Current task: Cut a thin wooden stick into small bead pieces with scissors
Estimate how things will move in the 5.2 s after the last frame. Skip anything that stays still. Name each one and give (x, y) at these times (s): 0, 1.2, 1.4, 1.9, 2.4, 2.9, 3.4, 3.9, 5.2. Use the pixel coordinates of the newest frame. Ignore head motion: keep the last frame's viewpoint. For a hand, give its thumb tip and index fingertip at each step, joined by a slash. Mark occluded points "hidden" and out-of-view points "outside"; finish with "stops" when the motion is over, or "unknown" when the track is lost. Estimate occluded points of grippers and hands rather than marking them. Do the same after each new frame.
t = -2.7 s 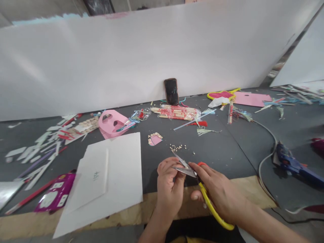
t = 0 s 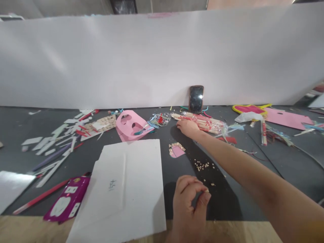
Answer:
scissors with yellow and red handles: hidden (253, 170) (253, 170) (253, 170) (252, 172) (260, 166) (281, 230) (257, 230) (259, 235)
short thin wooden stick: (207, 191) (218, 199) (224, 198) (237, 205) (224, 206) (220, 202) (222, 194) (230, 199) (228, 201)
left hand: (204, 189)/(208, 191) (213, 198)/(218, 200) (219, 197)/(224, 199) (230, 205)/(237, 203) (218, 204)/(221, 208) (218, 202)/(216, 202) (223, 196)/(217, 194) (235, 201)/(226, 200) (235, 202)/(232, 207)
right hand: (177, 130)/(177, 125) (240, 176)/(228, 174) (248, 191)/(238, 188) (242, 203)/(239, 212) (258, 186)/(253, 173) (269, 181)/(265, 171) outside/(260, 202) outside/(237, 206) (255, 242)/(240, 210)

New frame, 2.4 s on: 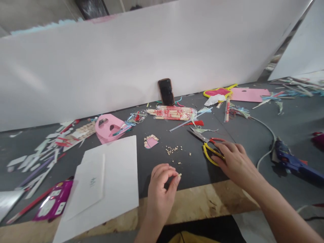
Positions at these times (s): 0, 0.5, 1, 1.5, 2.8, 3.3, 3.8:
scissors with yellow and red handles: (209, 144) (213, 138) (208, 180) (197, 185) (197, 188) (199, 188) (200, 189)
short thin wooden stick: (180, 175) (176, 172) (176, 166) (176, 167) (177, 169) stops
left hand: (176, 174)/(177, 177) (173, 172)/(174, 174) (175, 166)/(174, 167) (178, 167)/(175, 168) (180, 168)/(181, 173) (179, 171)/(182, 175) (180, 171)/(182, 176)
right hand: (213, 154)/(212, 145) (218, 148)/(220, 141) (202, 204)/(201, 165) (193, 209)/(190, 172) (198, 195)/(191, 175) (193, 208)/(192, 175) (202, 193)/(191, 176)

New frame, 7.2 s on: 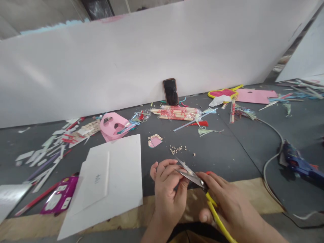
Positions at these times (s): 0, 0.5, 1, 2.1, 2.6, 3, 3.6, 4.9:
right hand: (205, 203)/(196, 176) (203, 199)/(196, 176) (200, 195)/(196, 178) (200, 194)/(195, 180) (200, 204)/(194, 175) (199, 194)/(199, 189) (197, 206)/(195, 174) (196, 209)/(195, 174)

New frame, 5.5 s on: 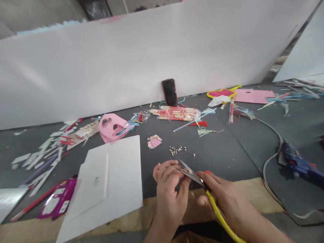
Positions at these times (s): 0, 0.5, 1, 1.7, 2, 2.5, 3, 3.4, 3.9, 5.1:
right hand: (199, 195)/(195, 177) (197, 203)/(194, 171) (200, 192)/(193, 175) (196, 213)/(194, 169) (198, 204)/(194, 169) (200, 193)/(194, 175) (194, 210)/(194, 168) (197, 199)/(193, 173) (198, 200)/(192, 172) (197, 208)/(193, 169)

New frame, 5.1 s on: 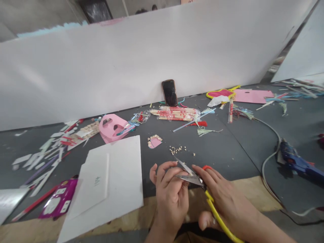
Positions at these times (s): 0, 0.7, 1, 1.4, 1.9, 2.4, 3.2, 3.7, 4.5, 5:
left hand: (181, 177)/(190, 178) (185, 174)/(190, 178) (184, 177)/(191, 180) (189, 179)/(194, 183) (183, 176)/(191, 180) (187, 179)/(193, 181) (186, 179)/(191, 180) (187, 177)/(191, 178) (186, 179)/(193, 182) (182, 177)/(190, 179)
right hand: (197, 206)/(193, 168) (199, 192)/(193, 176) (195, 212)/(193, 168) (196, 203)/(193, 172) (196, 203)/(192, 173) (198, 198)/(192, 172) (194, 212)/(192, 169) (199, 193)/(191, 176) (196, 199)/(191, 172) (193, 209)/(191, 168)

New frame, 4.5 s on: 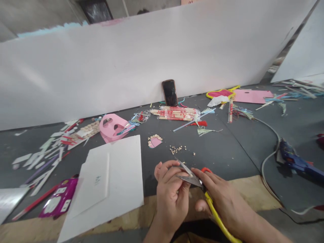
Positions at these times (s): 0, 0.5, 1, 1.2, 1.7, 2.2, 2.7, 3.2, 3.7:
right hand: (196, 198)/(191, 171) (193, 207)/(192, 167) (197, 196)/(192, 172) (198, 193)/(192, 175) (191, 210)/(192, 167) (197, 192)/(191, 173) (192, 217)/(191, 169) (198, 194)/(192, 174) (192, 216)/(191, 168)

